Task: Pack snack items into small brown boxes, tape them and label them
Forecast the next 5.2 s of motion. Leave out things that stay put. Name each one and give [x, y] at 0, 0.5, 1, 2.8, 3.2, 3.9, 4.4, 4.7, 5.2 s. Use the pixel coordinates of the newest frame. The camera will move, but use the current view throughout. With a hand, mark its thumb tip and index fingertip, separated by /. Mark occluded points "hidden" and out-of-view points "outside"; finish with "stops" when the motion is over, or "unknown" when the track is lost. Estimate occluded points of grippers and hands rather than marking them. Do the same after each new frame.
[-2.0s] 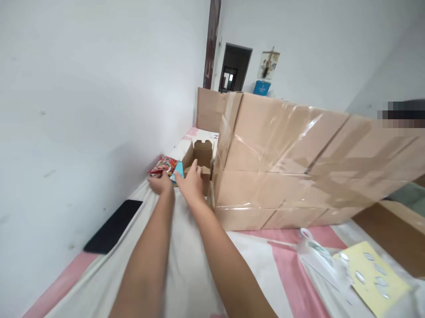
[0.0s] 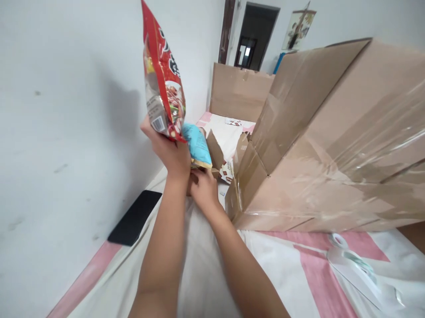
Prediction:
small brown cardboard box: [212, 163] [204, 161] [200, 161] hidden [181, 177] hidden outside hidden hidden
red snack bag: [163, 79] [125, 91] [194, 146] [167, 167] [167, 167] outside outside outside outside
left hand: [177, 123]/[156, 113] [141, 114]/[119, 101] [174, 155]/[182, 121] unknown

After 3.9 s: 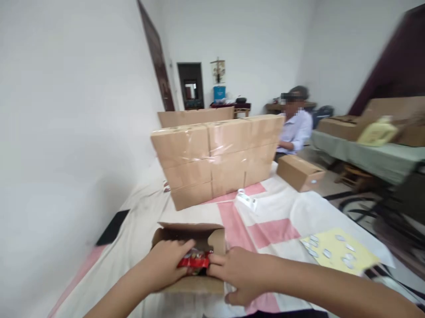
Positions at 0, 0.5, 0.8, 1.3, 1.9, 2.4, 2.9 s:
small brown cardboard box: [191, 259] [197, 239] [193, 251] [181, 257] [230, 269] [233, 273] [232, 282]
red snack bag: [195, 260] [203, 246] [218, 258] [199, 255] [252, 276] hidden hidden
left hand: [189, 267]/[195, 248] [194, 252]/[195, 250] [222, 272]/[231, 255] [197, 257]/[203, 243] [203, 263]/[207, 246] [218, 272]/[204, 240] [214, 265]/[207, 242]
right hand: [228, 308]/[210, 276] [230, 274]/[221, 253] [223, 284]/[221, 260] [215, 288]/[215, 263] [254, 302]/[274, 256] [261, 277]/[270, 249] [262, 271]/[269, 244]

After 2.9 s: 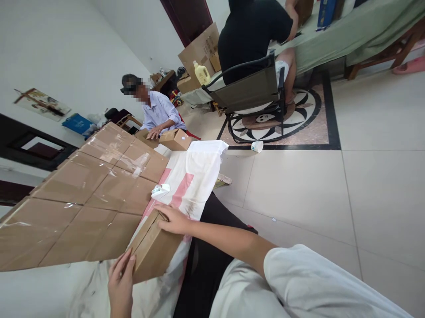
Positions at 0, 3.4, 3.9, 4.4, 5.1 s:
small brown cardboard box: [153, 246] hidden [140, 222] [137, 223] [133, 229]
yellow label sheet: hidden hidden [241, 138] [175, 160] [176, 164]

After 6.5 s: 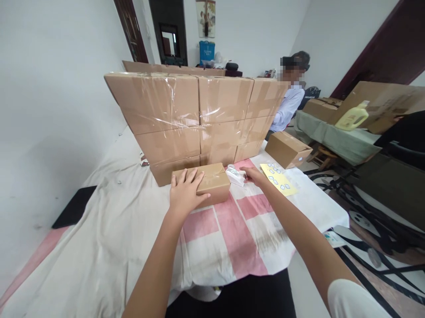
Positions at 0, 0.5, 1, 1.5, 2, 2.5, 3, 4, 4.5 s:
small brown cardboard box: [202, 186] [199, 187] [194, 187] [194, 187] [192, 187] [200, 197] [211, 225] [208, 233] [208, 232]
strip of clear tape: hidden hidden hidden hidden hidden [252, 186] [248, 204] [186, 225] [213, 217]
left hand: [208, 193]/[203, 173] [207, 193]/[202, 174] [208, 192]/[202, 175] [208, 192]/[203, 175] [208, 192]/[203, 174] [223, 204]/[208, 188] [224, 232]/[217, 219] [174, 255]/[168, 259] [223, 234]/[217, 233]
right hand: [238, 169]/[243, 171] [246, 173]/[248, 176] [247, 172]/[248, 175] [243, 176]/[254, 179] [244, 178]/[254, 182] [254, 184]/[263, 190] [259, 207]/[270, 215] [214, 220]/[203, 211] [225, 212]/[209, 207]

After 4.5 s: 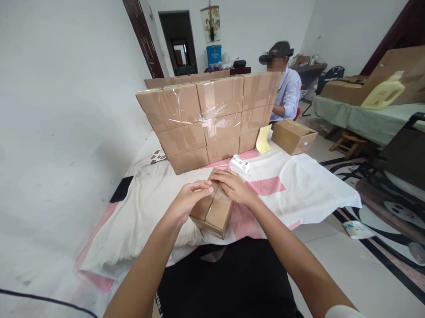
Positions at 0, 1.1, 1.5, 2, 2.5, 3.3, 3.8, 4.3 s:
small brown cardboard box: [214, 205] [214, 203] [216, 206] [217, 205] [220, 203] [204, 196] [191, 193] [191, 193]
strip of clear tape: [211, 185] [207, 191] [214, 200] [217, 197] [219, 197] [200, 187] stops
left hand: [214, 190]/[212, 192] [202, 188]/[191, 174] [212, 193]/[211, 191] [217, 191]/[214, 192] [215, 187]/[215, 191] [200, 186]/[200, 181] unknown
right hand: [221, 183]/[209, 179] [217, 193]/[208, 184] [223, 197]/[214, 195] [224, 218]/[217, 200] [224, 209]/[222, 204] [257, 196]/[251, 184] [255, 150]/[268, 141] [259, 151]/[259, 149]

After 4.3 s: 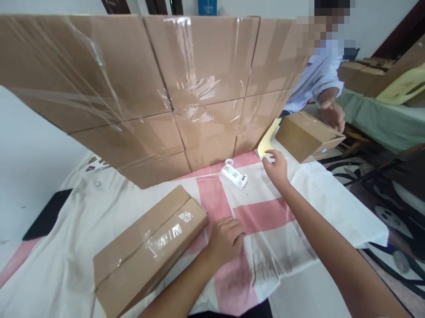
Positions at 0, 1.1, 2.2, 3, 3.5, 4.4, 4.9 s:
small brown cardboard box: [150, 250] [150, 250] [150, 250] [150, 250] [150, 250] [150, 250] [162, 246]
yellow label sheet: [268, 141] [253, 237] [275, 194] [264, 174] [259, 168] stops
small blue-edged white label: hidden [253, 244] [254, 241] [253, 233] [254, 233] [248, 226] [211, 241]
left hand: [238, 232]/[245, 238] [257, 253]/[258, 234] [253, 240]/[250, 239] [252, 233]/[252, 233] [251, 235]/[251, 234] [226, 259]/[220, 235] [137, 280]/[143, 234]
right hand: [263, 158]/[262, 152] [262, 255]/[264, 236] [283, 205]/[296, 188] [250, 162]/[250, 156] [248, 155]/[247, 154] [253, 227]/[253, 238] [215, 242]/[220, 250]

